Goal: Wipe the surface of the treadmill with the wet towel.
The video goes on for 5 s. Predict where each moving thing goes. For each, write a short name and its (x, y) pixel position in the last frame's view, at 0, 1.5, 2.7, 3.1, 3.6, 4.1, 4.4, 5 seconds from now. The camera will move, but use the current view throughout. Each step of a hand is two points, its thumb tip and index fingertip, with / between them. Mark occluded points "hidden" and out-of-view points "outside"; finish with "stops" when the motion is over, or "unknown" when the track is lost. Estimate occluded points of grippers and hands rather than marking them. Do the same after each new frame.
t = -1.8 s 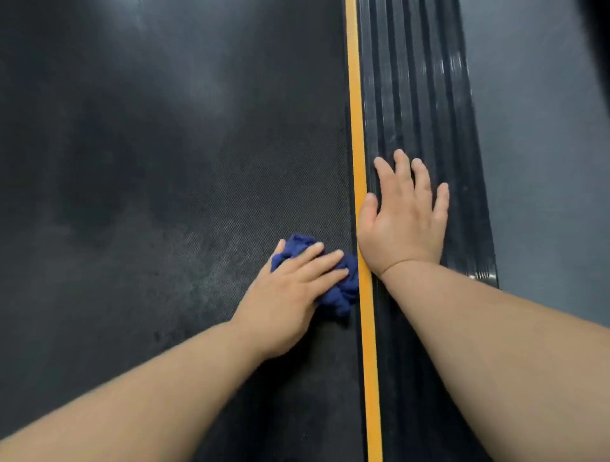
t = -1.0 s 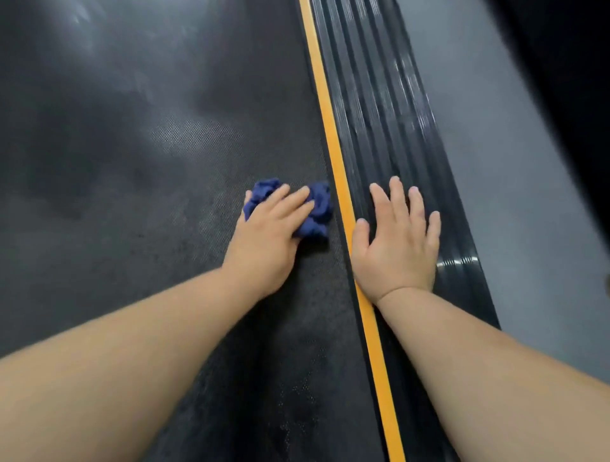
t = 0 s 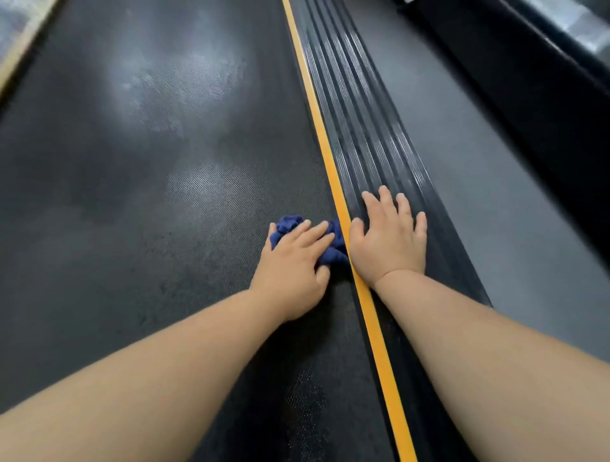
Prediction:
blue towel: (309, 241) (271, 287) (245, 211) (222, 262) (203, 249) (198, 224) (205, 262) (139, 216)
left hand: (329, 259)/(335, 226) (228, 321)/(216, 245) (204, 315)/(198, 245) (206, 319)/(194, 238) (196, 335)/(189, 240) (197, 336)/(187, 239) (190, 326)/(183, 232) (185, 221)/(180, 202)
right hand: (359, 218)/(367, 189) (274, 303)/(263, 288) (250, 217)/(235, 210) (235, 267)/(224, 266) (215, 255)/(199, 247) (206, 230)/(194, 225) (201, 257)/(198, 249) (267, 251)/(259, 226)

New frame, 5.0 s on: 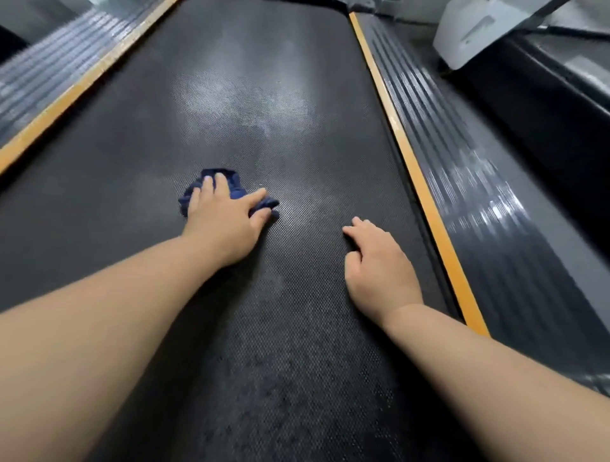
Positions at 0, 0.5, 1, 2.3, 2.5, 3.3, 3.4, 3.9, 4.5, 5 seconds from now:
blue towel: (224, 194) (261, 205) (258, 216) (199, 207) (190, 296) (138, 229) (173, 296) (186, 268) (177, 260) (165, 234)
left hand: (270, 207)/(261, 190) (297, 223)/(286, 191) (283, 231)/(284, 211) (213, 220)/(217, 194) (180, 323)/(217, 279) (152, 247)/(159, 217) (162, 321)/(188, 278) (185, 282)/(199, 249) (155, 275)/(187, 247) (145, 237)/(181, 210)
right hand: (354, 250)/(344, 224) (350, 249)/(340, 222) (353, 249)/(340, 223) (262, 258)/(247, 236) (266, 257)/(257, 233) (239, 225)/(242, 198) (241, 224)/(245, 198) (243, 231)/(248, 203) (241, 228)/(248, 202) (237, 223)/(247, 202)

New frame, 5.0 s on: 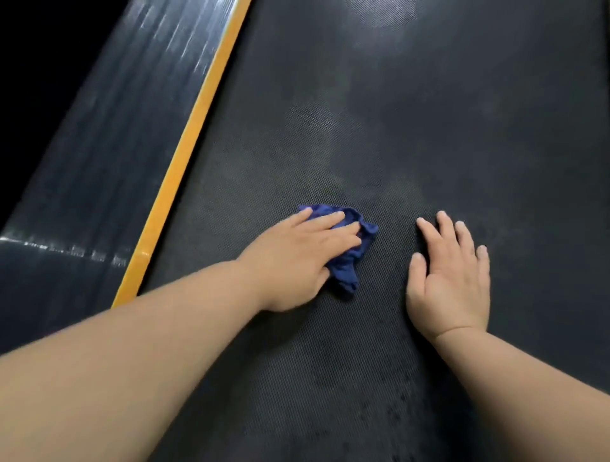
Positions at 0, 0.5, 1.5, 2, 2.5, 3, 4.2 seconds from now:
blue towel: (336, 243) (340, 226) (325, 240) (325, 203) (263, 319) (272, 286) (257, 169)
left hand: (330, 256)/(360, 226) (333, 249)/(350, 220) (334, 264)/(339, 228) (155, 220)/(119, 174) (152, 220)/(136, 180) stops
right hand: (419, 254)/(422, 219) (419, 254)/(422, 217) (417, 256)/(420, 221) (417, 255)/(423, 224) (243, 340)/(241, 298) (250, 307)/(243, 270) (251, 157)/(238, 142)

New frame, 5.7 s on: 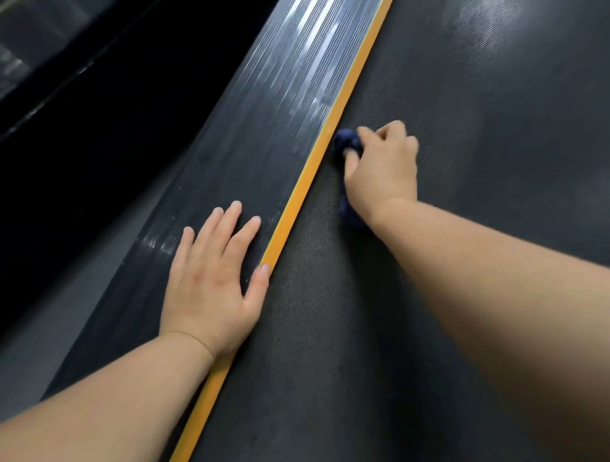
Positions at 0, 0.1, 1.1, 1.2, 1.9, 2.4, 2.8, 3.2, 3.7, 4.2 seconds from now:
blue towel: (351, 170) (342, 176) (324, 233) (317, 265) (361, 198) (365, 250) (296, 316) (292, 266) (285, 314) (276, 361)
left hand: (265, 261)/(253, 215) (266, 261)/(254, 216) (263, 259)/(252, 216) (262, 260)/(252, 216) (254, 258)/(254, 214) (247, 250)/(256, 216) (228, 298)/(244, 260) (226, 302)/(245, 265) (225, 301)/(244, 263) outside/(288, 391)
right hand: (351, 143)/(357, 133) (341, 154)/(351, 149) (316, 239)/(315, 228) (304, 277)/(300, 266) (359, 177)/(355, 165) (366, 248)/(366, 219) (305, 347)/(287, 309) (267, 330)/(252, 300) (268, 349)/(266, 298) outside/(431, 429)

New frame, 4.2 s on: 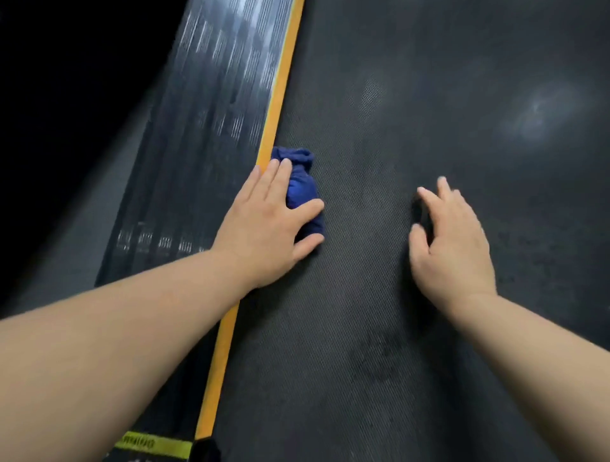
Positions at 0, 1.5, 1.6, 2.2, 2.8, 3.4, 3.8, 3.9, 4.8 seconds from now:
blue towel: (296, 191) (315, 236) (311, 257) (340, 255) (369, 204) (387, 184) (436, 262) (423, 263) (470, 171)
left hand: (318, 234)/(312, 201) (338, 263)/(338, 226) (326, 280)/(341, 248) (343, 272)/(361, 248) (372, 218)/(374, 192) (393, 207)/(391, 179) (449, 257)/(442, 208) (382, 242)/(381, 190) (369, 310)/(352, 216)
right hand: (418, 224)/(422, 189) (426, 249)/(436, 211) (428, 249)/(438, 212) (427, 249)/(437, 212) (446, 237)/(450, 207) (471, 241)/(475, 209) (490, 236)/(480, 205) (465, 241)/(460, 207) (473, 170)/(485, 157)

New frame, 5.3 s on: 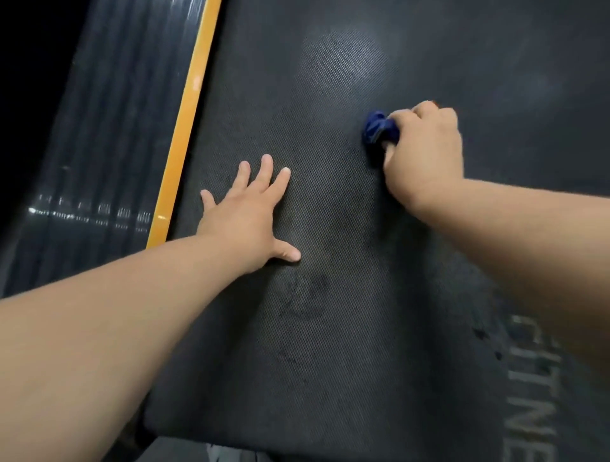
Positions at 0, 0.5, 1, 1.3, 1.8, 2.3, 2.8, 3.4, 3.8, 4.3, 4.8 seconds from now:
blue towel: (385, 131) (400, 129) (413, 152) (413, 182) (429, 174) (473, 148) (489, 158) (488, 179) (496, 167) (507, 155) (570, 139)
left hand: (303, 256)/(288, 162) (302, 257)/(285, 162) (301, 256)/(286, 163) (304, 256)/(288, 163) (371, 261)/(359, 159) (370, 263)/(360, 159) (419, 265)/(406, 163) (439, 279)/(421, 166) (456, 286)/(429, 171) (455, 288)/(434, 171) (447, 267)/(454, 161)
right hand: (397, 134)/(397, 118) (411, 127)/(410, 114) (413, 152)/(421, 144) (409, 189)/(416, 165) (428, 180)/(427, 155) (461, 156)/(465, 137) (484, 163)/(483, 142) (496, 191)/(485, 169) (499, 177)/(493, 155) (510, 158)/(500, 139) (564, 147)/(560, 125)

